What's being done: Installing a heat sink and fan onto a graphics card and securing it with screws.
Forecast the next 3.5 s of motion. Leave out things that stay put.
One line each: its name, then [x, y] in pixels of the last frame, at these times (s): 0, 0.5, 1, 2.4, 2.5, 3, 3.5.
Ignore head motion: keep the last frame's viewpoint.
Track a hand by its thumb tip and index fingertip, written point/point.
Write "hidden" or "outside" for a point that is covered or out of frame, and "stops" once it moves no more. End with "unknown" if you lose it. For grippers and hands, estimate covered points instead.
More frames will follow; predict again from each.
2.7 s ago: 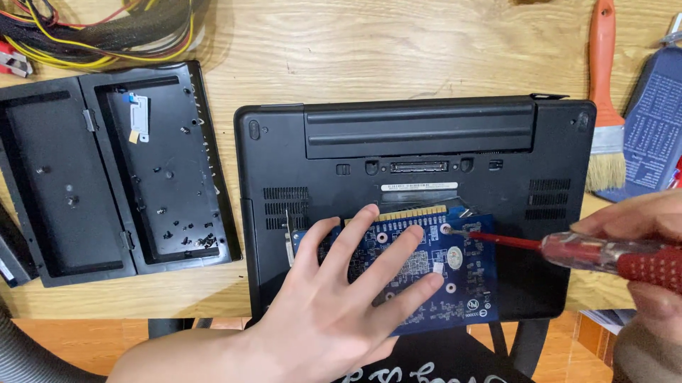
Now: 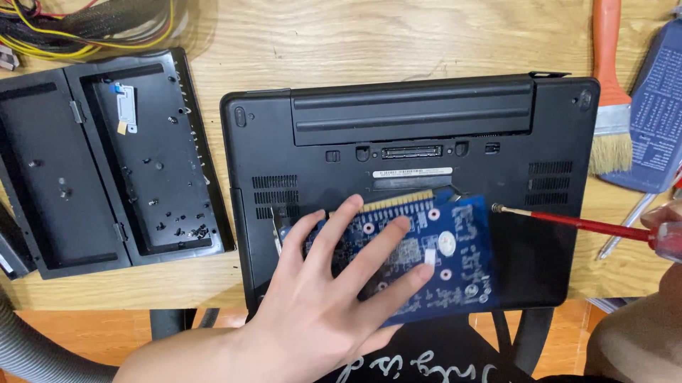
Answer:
red-handled screwdriver: [629, 233] [617, 232] [586, 231] [572, 240] [572, 231] [558, 208] [596, 192]
blue graphics card: [389, 261] [392, 261] [396, 255] [405, 257] stops
small spring screw: [498, 207] [485, 208] [446, 209] [442, 250] [440, 250] [445, 232] [442, 228]

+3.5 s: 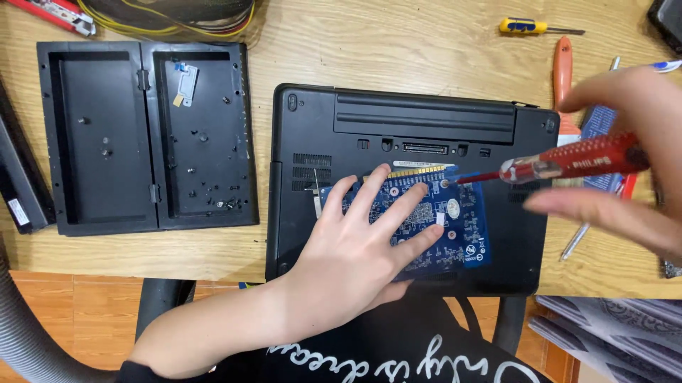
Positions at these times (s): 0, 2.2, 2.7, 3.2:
red-handled screwdriver: [549, 164] hidden hidden [487, 264]
small spring screw: [444, 184] [455, 196] stops
left hand: [401, 294]/[438, 230] [177, 177]/[172, 167] [362, 310]/[364, 297] [335, 279]/[345, 262]

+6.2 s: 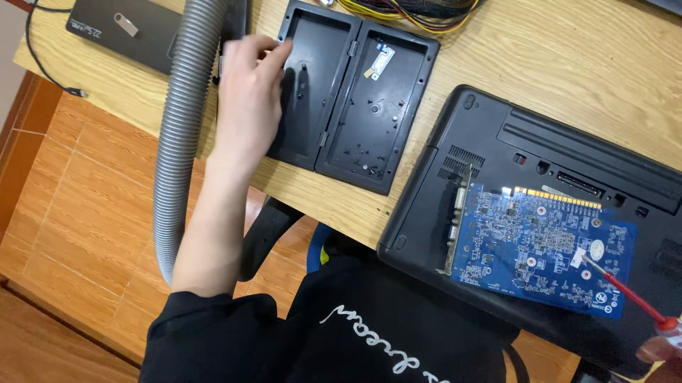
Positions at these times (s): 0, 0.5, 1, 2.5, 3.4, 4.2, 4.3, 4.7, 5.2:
red-handled screwdriver: hidden [656, 330] outside outside [600, 361] [635, 382] outside [611, 379] outside
small spring screw: hidden hidden [475, 305] [484, 307] [506, 293] hidden hidden hidden [506, 268]
left hand: [278, 73]/[290, 47] [302, 76]/[298, 69] [457, 310]/[473, 296] [473, 313]/[486, 296] [493, 302]/[511, 283] [501, 285]/[551, 265] [505, 280]/[566, 264] [504, 285]/[578, 251] [491, 286]/[483, 264]

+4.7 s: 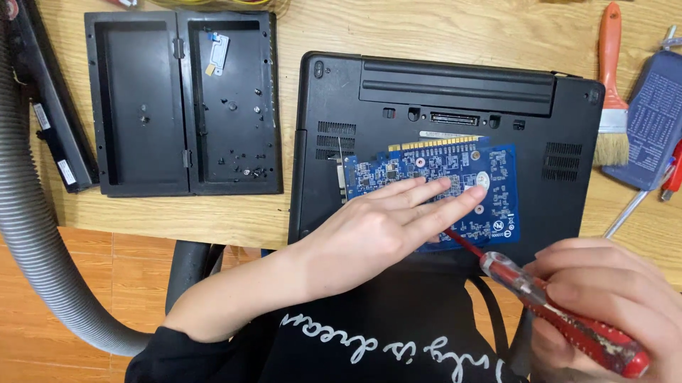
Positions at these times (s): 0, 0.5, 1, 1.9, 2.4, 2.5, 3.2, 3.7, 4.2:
red-handled screwdriver: [538, 297] [538, 301] [521, 288] [478, 234] [492, 253] [492, 257] [515, 266] stops
left hand: [425, 236]/[479, 182] [409, 245]/[396, 225] [393, 218]/[384, 210] [420, 222]/[450, 211] [445, 242]/[466, 229] [444, 247]/[477, 229] [458, 249]/[470, 229] [456, 253]/[466, 234] [459, 261]/[468, 239]
right hand: [524, 327]/[556, 280] [519, 325]/[550, 290] [496, 311]/[516, 268] [500, 286]/[496, 230] [520, 329]/[533, 262] [535, 344]/[502, 297] [528, 328]/[560, 267] [518, 335]/[580, 262] [515, 323]/[598, 297]

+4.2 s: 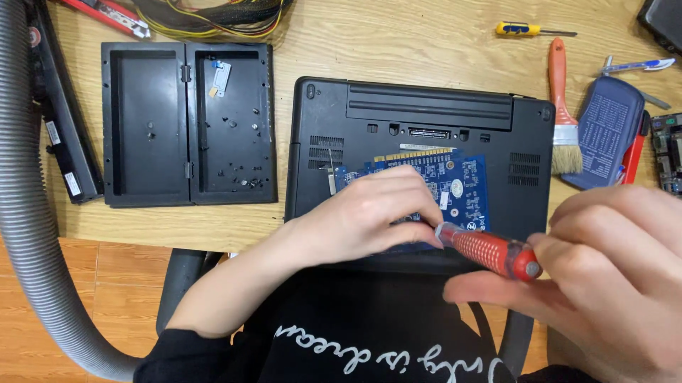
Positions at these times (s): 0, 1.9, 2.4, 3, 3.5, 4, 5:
red-handled screwdriver: [477, 247] hidden [627, 251] [482, 284] [474, 301] [473, 302] [458, 287]
blue graphics card: [411, 204] [432, 214] stops
small spring screw: [150, 135] [150, 135] [261, 198] [416, 285] [426, 304] [420, 314] [409, 296]
left hand: [433, 247]/[439, 227] [145, 120]/[146, 100] [154, 134]/[147, 131] [411, 285]/[414, 273] [415, 297]/[417, 288] [420, 311]/[403, 295] [407, 295]/[409, 284]

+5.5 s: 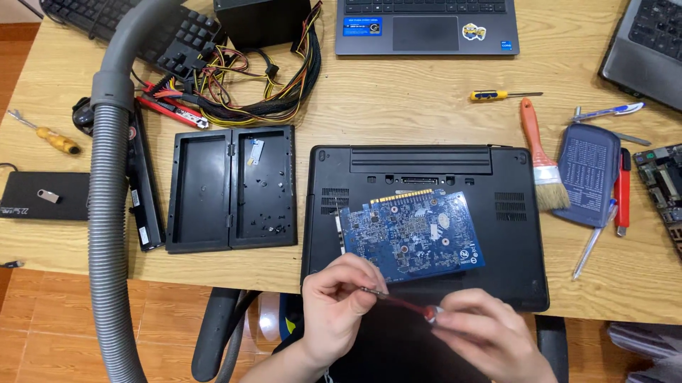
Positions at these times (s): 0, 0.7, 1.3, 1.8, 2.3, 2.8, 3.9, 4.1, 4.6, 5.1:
red-handled screwdriver: [429, 313] [432, 312] [429, 316] [429, 310] [437, 304] [445, 283] [552, 226] [543, 228] [539, 239] [501, 265]
small spring screw: [368, 289] [370, 293] [371, 297] [370, 285] [384, 273] [352, 253] [449, 249] [448, 249] [448, 249] [440, 245]
left hand: [371, 298]/[374, 287] [372, 302]/[377, 292] [375, 309]/[379, 296] [375, 291]/[379, 280] [411, 309]/[415, 280] [432, 292]/[430, 272] [407, 303]/[415, 273] [408, 303]/[415, 275] [409, 306]/[417, 276] [409, 308]/[415, 276]
right hand: [438, 335]/[442, 310] [436, 328]/[441, 313] [429, 332]/[437, 311] [429, 326]/[437, 306] [435, 323]/[448, 297] [476, 309]/[477, 276] [593, 221]/[582, 215] [579, 223]/[571, 212] [564, 244]/[563, 217] [514, 283]/[515, 240]

